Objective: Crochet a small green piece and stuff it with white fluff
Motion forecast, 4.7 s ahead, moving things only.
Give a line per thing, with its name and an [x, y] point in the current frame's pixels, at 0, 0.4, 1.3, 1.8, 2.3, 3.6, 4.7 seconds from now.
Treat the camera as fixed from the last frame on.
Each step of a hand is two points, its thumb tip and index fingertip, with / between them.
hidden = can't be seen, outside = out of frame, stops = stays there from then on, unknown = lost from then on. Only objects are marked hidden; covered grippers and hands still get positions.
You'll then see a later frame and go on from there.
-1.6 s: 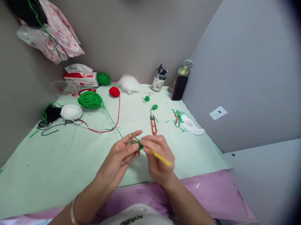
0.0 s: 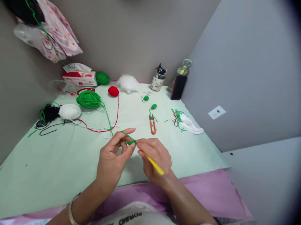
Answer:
yellow-handled crochet hook: [155, 165] [167, 136] [164, 134] [154, 165] [163, 141] [153, 165] [162, 159]
small green crochet piece in progress: [132, 143] [137, 143] [138, 144] [134, 144] [138, 144] [135, 143] [136, 143]
left hand: [137, 142]/[134, 130] [138, 140]/[138, 129] [139, 142]/[138, 131] [139, 142]/[135, 130] [141, 141]/[140, 129] [139, 142]/[136, 129] [139, 142]/[136, 130]
right hand: [142, 150]/[134, 146] [152, 137]/[144, 138] [153, 134]/[146, 137] [143, 150]/[133, 146] [149, 139]/[141, 139] [143, 149]/[135, 145] [145, 148]/[137, 144]

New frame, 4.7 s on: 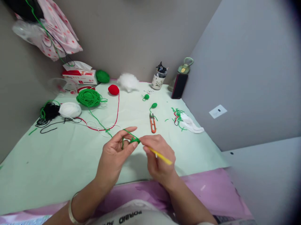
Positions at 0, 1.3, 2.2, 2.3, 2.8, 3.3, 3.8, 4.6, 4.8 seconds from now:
yellow-handled crochet hook: [162, 157] [163, 132] [169, 138] [163, 141] [166, 134] [161, 135] [160, 134] [164, 135] [166, 137]
left hand: [139, 140]/[136, 128] [140, 141]/[140, 131] [138, 139]/[140, 130] [141, 141]/[142, 130] [136, 139]/[139, 132] [140, 143]/[136, 128] [140, 144]/[136, 129] [135, 142]/[134, 130] [135, 142]/[134, 131]
right hand: [145, 146]/[136, 142] [153, 133]/[146, 136] [154, 138]/[146, 138] [149, 138]/[142, 138] [153, 135]/[146, 135] [150, 134]/[144, 136] [152, 133]/[146, 136] [154, 135]/[146, 139] [154, 137]/[146, 139]

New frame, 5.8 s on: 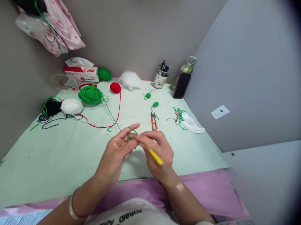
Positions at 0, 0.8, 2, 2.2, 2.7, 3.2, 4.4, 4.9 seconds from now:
yellow-handled crochet hook: [156, 156] [166, 130] [168, 130] [165, 129] [168, 133] [169, 134] [171, 136] [172, 138]
left hand: [141, 137]/[140, 125] [140, 140]/[140, 130] [142, 141]/[144, 127] [143, 145]/[146, 131] [140, 135]/[141, 125] [140, 136]/[139, 134] [140, 138]/[140, 139] [142, 139]/[142, 142]
right hand: [144, 142]/[136, 139] [157, 130]/[149, 134] [159, 130]/[152, 134] [158, 130]/[152, 134] [157, 133]/[150, 134] [159, 132]/[152, 133] [159, 134]/[152, 136] [160, 136]/[152, 139]

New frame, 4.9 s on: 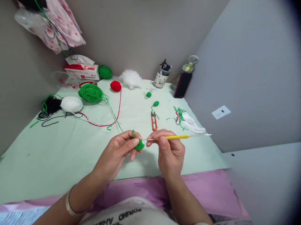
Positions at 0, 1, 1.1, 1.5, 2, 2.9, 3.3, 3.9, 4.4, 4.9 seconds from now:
yellow-handled crochet hook: [173, 137] [161, 134] [162, 135] [171, 137] [177, 142] [157, 165] [160, 158] [164, 137] [167, 135] [166, 130]
left hand: [142, 138]/[142, 141] [142, 139]/[141, 136] [143, 140]/[141, 136] [144, 139]/[143, 137] [141, 136]/[140, 136] [143, 139]/[140, 123] [143, 136]/[143, 124] [143, 137]/[142, 125] [142, 138]/[143, 127] [141, 139]/[141, 128]
right hand: [161, 136]/[153, 138] [155, 133]/[148, 138] [156, 132]/[148, 137] [161, 133]/[153, 133] [162, 137]/[155, 137] [145, 145]/[140, 140] [149, 139]/[144, 136] [148, 137]/[144, 136] [152, 135]/[148, 136] [158, 129]/[152, 134]

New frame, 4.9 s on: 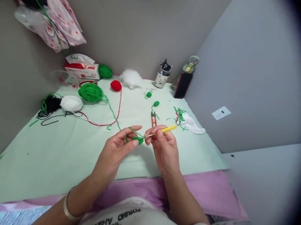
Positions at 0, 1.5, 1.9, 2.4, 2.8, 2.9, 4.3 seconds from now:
yellow-handled crochet hook: [166, 130] [169, 139] [175, 137] [168, 131] [167, 152] [160, 165] [169, 133]
right hand: [158, 129]/[152, 134] [152, 136]/[145, 136] [156, 136]/[150, 135] [157, 131]/[151, 134] [149, 145]/[141, 143] [144, 147]/[137, 144] [157, 134]/[149, 135]

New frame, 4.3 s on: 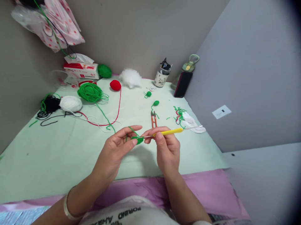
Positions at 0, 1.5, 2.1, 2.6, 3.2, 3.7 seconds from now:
yellow-handled crochet hook: [169, 133] [167, 130] [167, 146] [168, 135] [169, 134] [171, 136]
left hand: [139, 137]/[140, 128] [139, 138]/[140, 127] [139, 135]/[138, 124] [141, 138]/[142, 132] [140, 137]/[141, 135] [140, 136]/[138, 136]
right hand: [157, 133]/[148, 135] [157, 131]/[149, 134] [150, 141]/[143, 138] [155, 133]/[147, 134] [157, 132]/[150, 132] [159, 134]/[150, 136]

